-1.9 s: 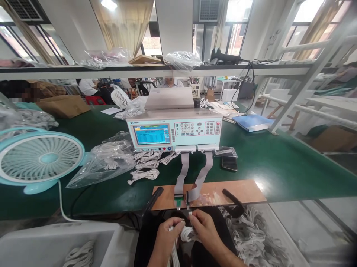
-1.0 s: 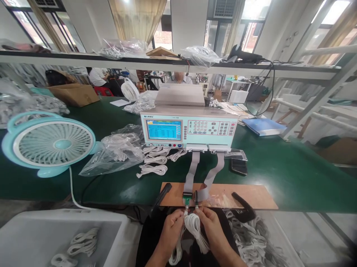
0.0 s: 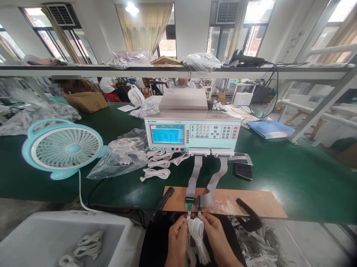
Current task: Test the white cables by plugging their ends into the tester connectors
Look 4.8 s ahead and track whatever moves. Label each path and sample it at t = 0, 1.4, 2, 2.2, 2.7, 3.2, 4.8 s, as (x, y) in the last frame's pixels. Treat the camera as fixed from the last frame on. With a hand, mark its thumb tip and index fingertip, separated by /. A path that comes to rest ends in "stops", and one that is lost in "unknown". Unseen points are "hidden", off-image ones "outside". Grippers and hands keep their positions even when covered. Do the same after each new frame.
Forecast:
coiled white cable: (197, 234) (256, 265) hidden hidden hidden hidden hidden
coiled white cable: (190, 255) (195, 262) (205, 261) (207, 260) (200, 242) (199, 238) hidden
left hand: (190, 219)/(194, 219) (194, 221)/(197, 237) (206, 242)/(205, 240) (207, 250)/(209, 250) (196, 227)/(195, 232) (192, 221)/(191, 235) (107, 256)/(107, 253)
right hand: (199, 215)/(198, 224) (249, 246)/(254, 257) (209, 246)/(208, 251) (205, 227)/(204, 236) (200, 220)/(199, 227) (198, 217)/(196, 223) unknown

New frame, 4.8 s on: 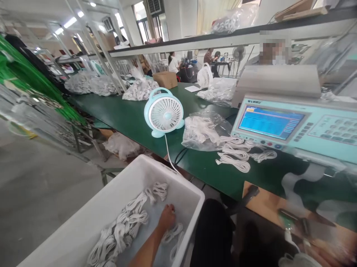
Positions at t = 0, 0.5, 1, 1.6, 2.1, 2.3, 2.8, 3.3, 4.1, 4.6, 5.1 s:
coiled white cable: hidden hidden (279, 260) outside outside outside outside outside outside outside outside

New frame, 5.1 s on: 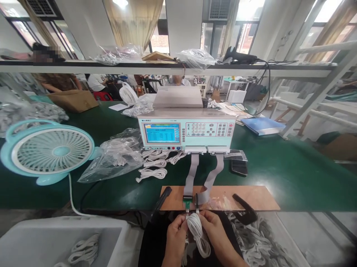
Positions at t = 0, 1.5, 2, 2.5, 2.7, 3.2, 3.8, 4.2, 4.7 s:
coiled white cable: (185, 257) hidden hidden hidden (216, 262) outside (199, 237) stops
right hand: (197, 213)/(197, 223) (198, 211)/(199, 215) unknown

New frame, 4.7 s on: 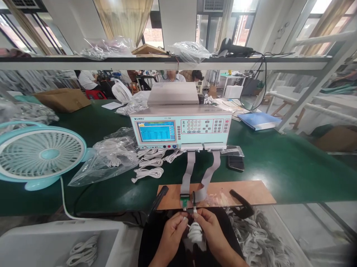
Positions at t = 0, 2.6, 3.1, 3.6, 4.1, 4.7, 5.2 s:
coiled white cable: (195, 234) (193, 233) (198, 238) (258, 235) hidden hidden hidden
coiled white cable: hidden (163, 259) (191, 259) (203, 258) (215, 258) outside outside
coiled white cable: hidden (152, 251) (181, 231) (184, 251) outside outside outside
left hand: (188, 218)/(190, 230) (172, 230)/(171, 235) (192, 220)/(190, 223) unknown
right hand: (195, 212)/(193, 218) (194, 213)/(194, 221) (196, 213)/(198, 222) (250, 236)/(251, 235) (221, 240)/(218, 234) outside outside

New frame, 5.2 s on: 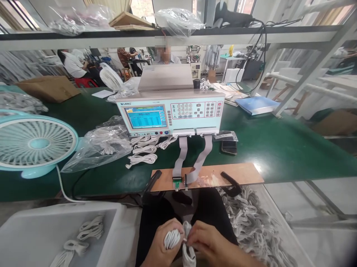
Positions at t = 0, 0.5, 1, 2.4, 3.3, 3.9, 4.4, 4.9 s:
coiled white cable: (188, 247) (184, 238) (185, 209) (182, 208) (181, 208) (181, 208) hidden hidden
coiled white cable: (172, 239) (173, 219) hidden (169, 206) (167, 199) (168, 200) (188, 233) (194, 249)
left hand: (185, 236)/(184, 241) (186, 212)/(185, 219) unknown
right hand: (195, 243)/(187, 249) (190, 224)/(190, 230) (185, 194)/(186, 200) (183, 192)/(185, 198) (183, 193)/(183, 198) (183, 193)/(185, 198) (235, 216)/(236, 217) (201, 250)/(194, 250)

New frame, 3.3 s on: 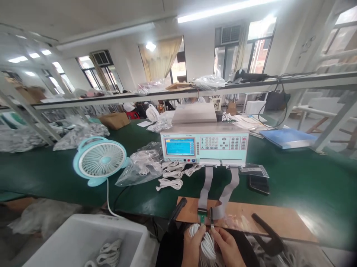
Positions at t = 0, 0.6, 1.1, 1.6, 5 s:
coiled white cable: (194, 232) (195, 233) outside outside hidden
left hand: (207, 224)/(207, 228) (208, 226)/(207, 227) (215, 254)/(216, 255) unknown
right hand: (211, 228)/(210, 236) (210, 229)/(211, 237) outside outside unknown

